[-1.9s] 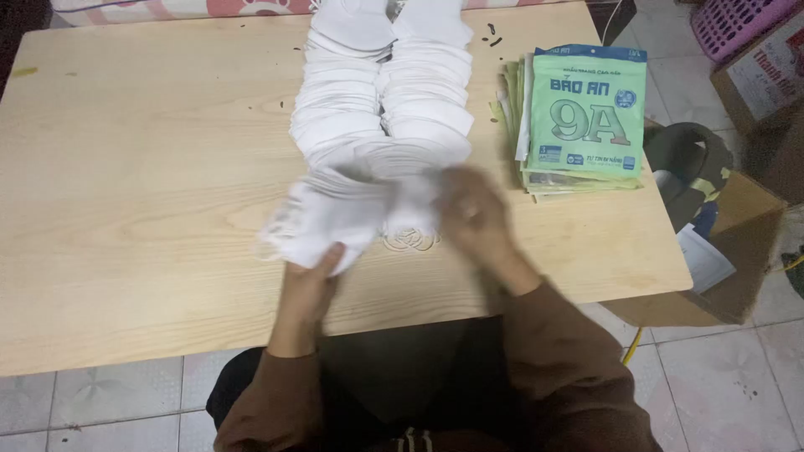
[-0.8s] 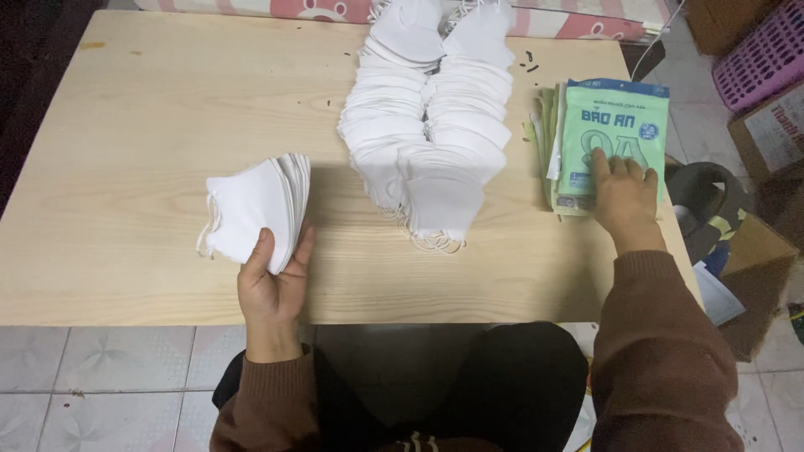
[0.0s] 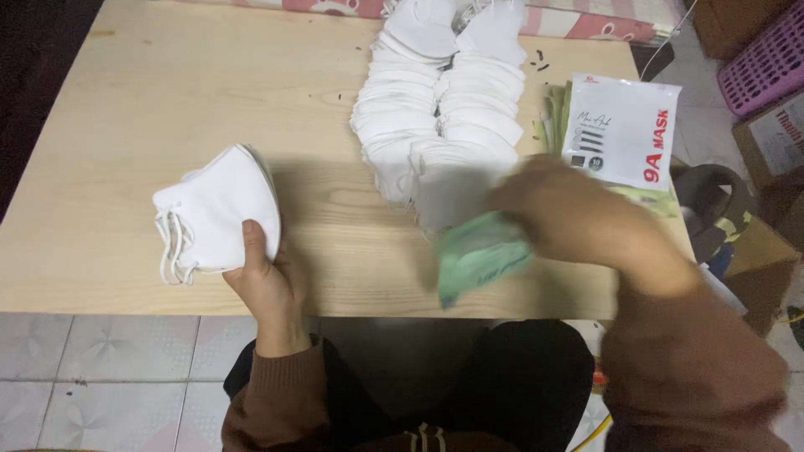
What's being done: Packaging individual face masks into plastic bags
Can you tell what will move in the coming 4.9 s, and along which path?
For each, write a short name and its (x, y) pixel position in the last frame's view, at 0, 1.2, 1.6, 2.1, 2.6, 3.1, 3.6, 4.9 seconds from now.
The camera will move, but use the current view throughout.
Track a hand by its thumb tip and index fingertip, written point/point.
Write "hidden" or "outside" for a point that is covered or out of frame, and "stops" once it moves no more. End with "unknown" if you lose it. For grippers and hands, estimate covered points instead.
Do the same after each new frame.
stack of white face masks: (221, 216) (460, 246) (448, 258) (417, 259) (408, 268) (402, 264) hidden hidden
green Bao An 9A plastic bag: (482, 256) (370, 241) (360, 239) (358, 242) (360, 259) (361, 262) (380, 269) (392, 282)
left hand: (244, 220)/(224, 220) (398, 302)/(380, 261) (389, 283)/(387, 257) (388, 269)/(379, 238) (397, 273)/(394, 243) (379, 272)/(373, 246) (429, 291)/(427, 264) (356, 284)/(368, 261)
right hand: (518, 220)/(484, 217) (466, 244)/(462, 222) (455, 256)/(448, 233) (417, 265)/(418, 241) (390, 269)/(385, 252) (396, 266)/(397, 250) (390, 266)/(388, 259) (407, 280)/(395, 261)

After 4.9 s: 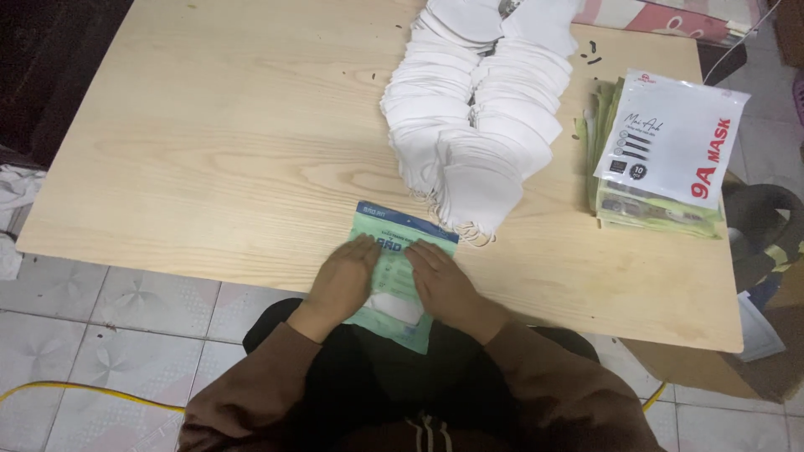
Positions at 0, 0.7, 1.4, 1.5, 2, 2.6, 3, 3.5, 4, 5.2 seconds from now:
green Bao An 9A plastic bag: (396, 274) (393, 276) (397, 271) (396, 272) (392, 270) (397, 284) (360, 184) (327, 100) (222, 107) (222, 107)
left hand: (363, 269)/(378, 248) (347, 282)/(331, 262) (412, 294)/(404, 254) (402, 275)/(398, 244) (360, 263)/(367, 239) (360, 280)/(336, 246) (320, 296)/(296, 277) (361, 313)/(348, 291) (355, 306)/(336, 285) (430, 231)/(431, 203)
right hand: (415, 272)/(405, 251) (437, 282)/(428, 257) (427, 257)/(453, 220) (444, 244)/(451, 212) (414, 259)/(406, 245) (404, 292)/(418, 267) (376, 209)/(388, 184) (336, 121)/(350, 111) (355, 164)/(363, 143) (463, 228)/(465, 208)

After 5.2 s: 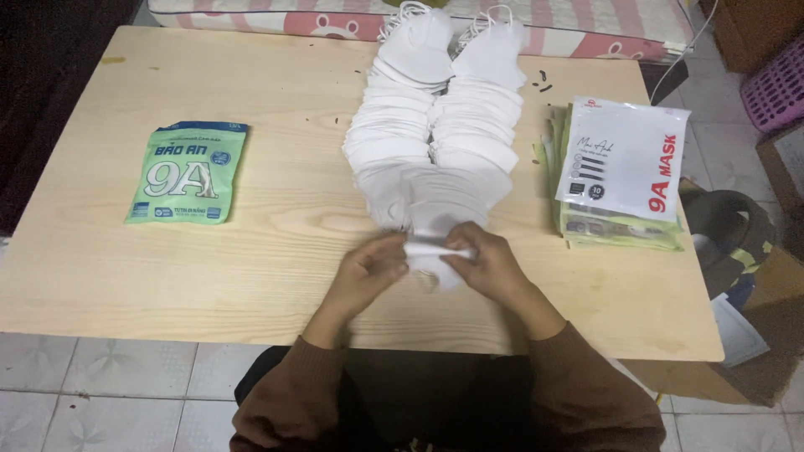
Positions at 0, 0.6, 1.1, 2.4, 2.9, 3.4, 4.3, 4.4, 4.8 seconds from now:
stack of white face masks: (435, 257) (413, 277) (395, 265) (410, 276) (397, 268) (411, 272) (407, 275) (406, 274) (396, 272)
left hand: (410, 269)/(409, 238) (387, 249)/(402, 235) (365, 246)/(379, 239) (381, 251)/(395, 245) (364, 245)/(377, 239) (374, 247)/(391, 238) stops
right hand: (445, 258)/(445, 239) (448, 225)/(459, 201) (460, 215)/(458, 214) (447, 221)/(456, 200) (461, 220)/(472, 198) (421, 254)/(421, 248) (449, 217)/(459, 196) (448, 219)/(455, 205) (463, 225)/(466, 212)

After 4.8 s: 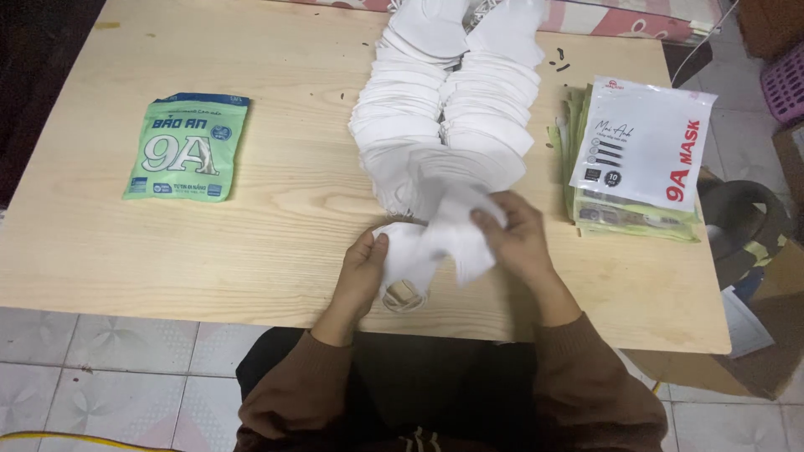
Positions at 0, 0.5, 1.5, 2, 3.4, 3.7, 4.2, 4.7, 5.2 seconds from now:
stack of white face masks: (404, 260) (422, 265) (416, 262) (412, 258) (416, 258) (416, 257) (407, 256) (419, 256) (418, 258)
right hand: (474, 214)/(477, 201) (421, 249)/(423, 245) (462, 202)/(468, 188) (489, 195)/(484, 188) (460, 205)/(471, 184) (464, 202)/(470, 190) (477, 202)/(483, 190) (431, 235)/(435, 229) (453, 205)/(464, 190)

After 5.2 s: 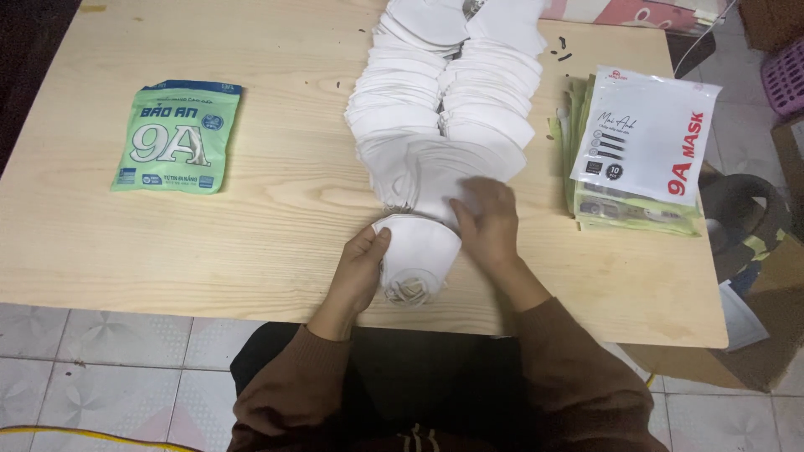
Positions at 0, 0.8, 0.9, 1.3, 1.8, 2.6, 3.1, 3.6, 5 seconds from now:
right hand: (453, 199)/(465, 184) (445, 224)/(449, 213) (437, 229)/(440, 221) (429, 232)/(432, 224) (462, 197)/(478, 169) (448, 219)/(452, 204) (430, 232)/(433, 223) (463, 194)/(476, 171) (444, 220)/(446, 213)

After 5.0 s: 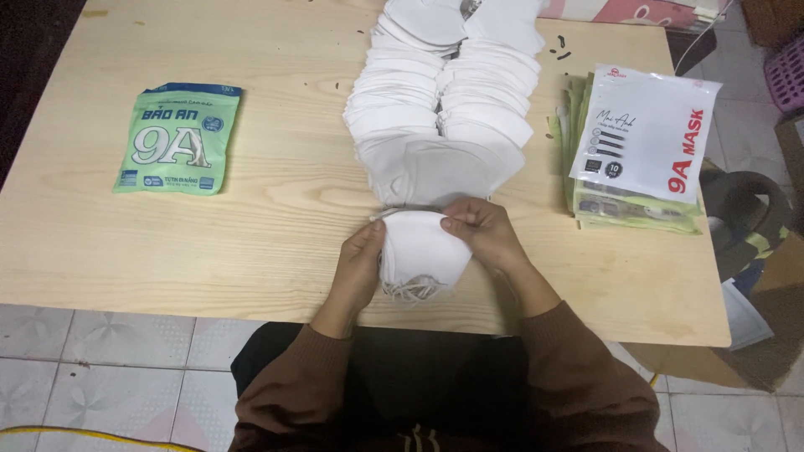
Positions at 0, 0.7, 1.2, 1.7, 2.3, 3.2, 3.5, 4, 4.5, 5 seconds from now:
stack of white face masks: (421, 250) (412, 252) (421, 255) (419, 255) (421, 246) (421, 236) stops
left hand: (381, 220)/(399, 219) (381, 222)/(396, 224) (384, 225)/(402, 225) (389, 226)/(401, 222) (389, 220)/(401, 217) (394, 211)/(405, 206) (391, 215)/(399, 211) (387, 214)/(394, 205) stops
right hand: (443, 221)/(445, 214) (472, 207)/(476, 202) (440, 225)/(443, 220) (463, 194)/(470, 177) (471, 189)/(475, 180) (442, 212)/(448, 207) (465, 196)/(484, 163) (524, 174)/(535, 172) (450, 206)/(455, 203) (465, 191)/(477, 175)

